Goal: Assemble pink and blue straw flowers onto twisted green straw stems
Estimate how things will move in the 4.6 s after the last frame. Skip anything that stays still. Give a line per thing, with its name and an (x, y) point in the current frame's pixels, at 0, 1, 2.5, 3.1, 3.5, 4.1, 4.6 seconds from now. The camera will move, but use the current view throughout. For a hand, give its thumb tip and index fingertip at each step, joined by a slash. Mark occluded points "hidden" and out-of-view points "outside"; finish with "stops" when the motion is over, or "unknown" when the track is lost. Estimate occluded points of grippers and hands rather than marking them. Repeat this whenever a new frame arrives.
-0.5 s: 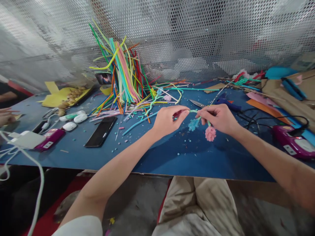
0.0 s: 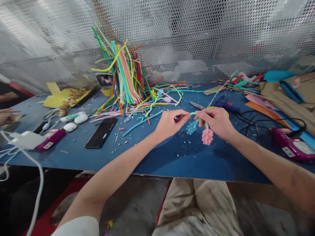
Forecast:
pink and blue pipe-cleaner flower sprig: (197, 121) (173, 101) (189, 107) (189, 109) (186, 107) (185, 106) (184, 104)
left hand: (191, 117)/(192, 118) (173, 102)/(175, 103) (190, 114)/(190, 118) (192, 117)/(192, 121) (189, 113)/(187, 117) (186, 112)/(185, 115) (184, 110)/(184, 114)
right hand: (197, 113)/(196, 121) (196, 116)/(191, 116) (203, 116)/(197, 113) (201, 110)/(200, 110) (198, 113)/(199, 104) (202, 113)/(199, 111) (200, 116)/(201, 103)

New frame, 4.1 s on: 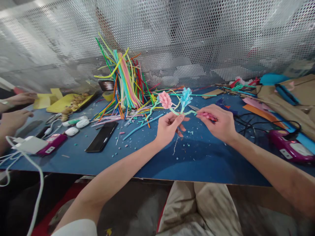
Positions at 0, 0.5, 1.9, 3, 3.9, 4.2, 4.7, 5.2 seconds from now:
pink and blue pipe-cleaner flower sprig: (183, 110) (183, 108) (200, 130) (198, 119) (199, 117) (198, 116) (199, 118) (198, 120)
left hand: (185, 116)/(184, 119) (183, 113)/(182, 118) (194, 126)/(190, 137) (191, 123)/(192, 122) (190, 124)/(191, 129) (190, 123)/(190, 129) (193, 121)/(192, 121) (188, 118)/(188, 119)
right hand: (200, 116)/(197, 114) (198, 120)/(199, 107) (198, 122)/(196, 124) (195, 119)/(194, 118) (193, 119)/(194, 121) (194, 119)/(195, 119) (200, 113)/(199, 109) (202, 111)/(200, 108)

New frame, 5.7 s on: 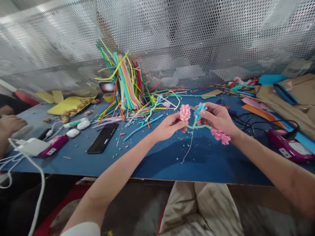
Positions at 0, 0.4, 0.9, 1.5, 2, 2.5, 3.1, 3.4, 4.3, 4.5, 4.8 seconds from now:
pink and blue pipe-cleaner flower sprig: (197, 121) (197, 121) (187, 109) (185, 110) (187, 111) (186, 110) (188, 111) (190, 112) (205, 102) (210, 97) (206, 99)
left hand: (189, 123)/(187, 123) (188, 123)/(188, 123) (187, 117)/(190, 120) (187, 118)/(188, 120) (189, 119)/(189, 123) (187, 118)/(188, 120) (188, 120)/(189, 124) (190, 121)/(191, 125) (182, 115)/(185, 115) (164, 105)/(166, 105) (162, 103)/(158, 104)
right hand: (200, 113)/(197, 110) (200, 112)/(198, 110) (200, 115)/(195, 104) (197, 117)/(194, 118) (196, 121)/(194, 122) (195, 118)/(192, 117) (197, 117)/(201, 119) (197, 116)/(201, 117) (203, 107)/(199, 110) (206, 103)/(204, 103) (202, 108)/(201, 105)

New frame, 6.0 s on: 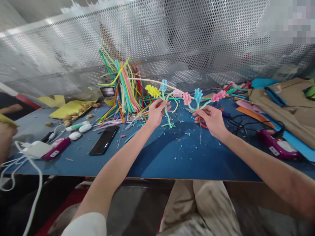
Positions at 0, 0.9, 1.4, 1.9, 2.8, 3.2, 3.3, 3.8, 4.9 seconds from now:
pink and blue pipe-cleaner flower sprig: (198, 104) (198, 104) (196, 104) (186, 109) (185, 109) (185, 111) (185, 112) (184, 112) (189, 112)
yellow, blue and pale pink pipe-cleaner flower sprig: (163, 95) (162, 95) (160, 99) (157, 104) stops
right hand: (197, 110)/(198, 112) (196, 111)/(200, 112) (195, 111)/(197, 112) (188, 119)/(189, 120) (205, 111)/(200, 106) (203, 109)/(201, 102) (202, 109)/(202, 100) (202, 109)/(202, 99) (192, 115)/(189, 120)

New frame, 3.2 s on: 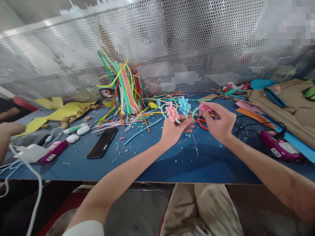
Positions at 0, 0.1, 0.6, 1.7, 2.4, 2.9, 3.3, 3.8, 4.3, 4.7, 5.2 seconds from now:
pink and blue pipe-cleaner flower sprig: (186, 113) (186, 113) (185, 114) (189, 114) (193, 111) (192, 113) (192, 112) (193, 112) (195, 110) (194, 110) (184, 124)
left hand: (194, 119)/(192, 120) (194, 119)/(191, 120) (193, 119)/(191, 118) (194, 123)/(192, 126) (186, 123)/(184, 103) (183, 121)/(184, 116) (187, 123)/(187, 118) (186, 121)/(183, 119) (181, 114)/(181, 110) (174, 110)/(178, 108) (168, 110)/(171, 109)
right hand: (204, 110)/(202, 103) (203, 110)/(203, 102) (203, 111)/(203, 100) (192, 116)/(190, 122) (192, 117)/(192, 114) (191, 120)/(192, 120) (192, 119)/(193, 121) (192, 117)/(193, 122) (194, 116)/(195, 120) (193, 117)/(197, 122) (187, 126)/(191, 134)

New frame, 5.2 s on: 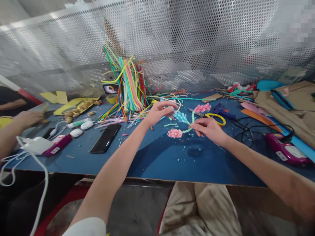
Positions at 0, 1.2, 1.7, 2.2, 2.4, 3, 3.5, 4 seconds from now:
pink and blue pipe-cleaner flower sprig: (188, 123) (204, 104) (204, 105) (205, 103) (207, 102) (209, 101) (202, 104) (186, 107)
right hand: (192, 125)/(195, 133) (205, 109)/(203, 112) (206, 109)/(203, 112) (206, 108)/(204, 111) (207, 107)/(205, 110) (207, 107)/(208, 114) (200, 111)/(200, 115) (189, 112)/(189, 115)

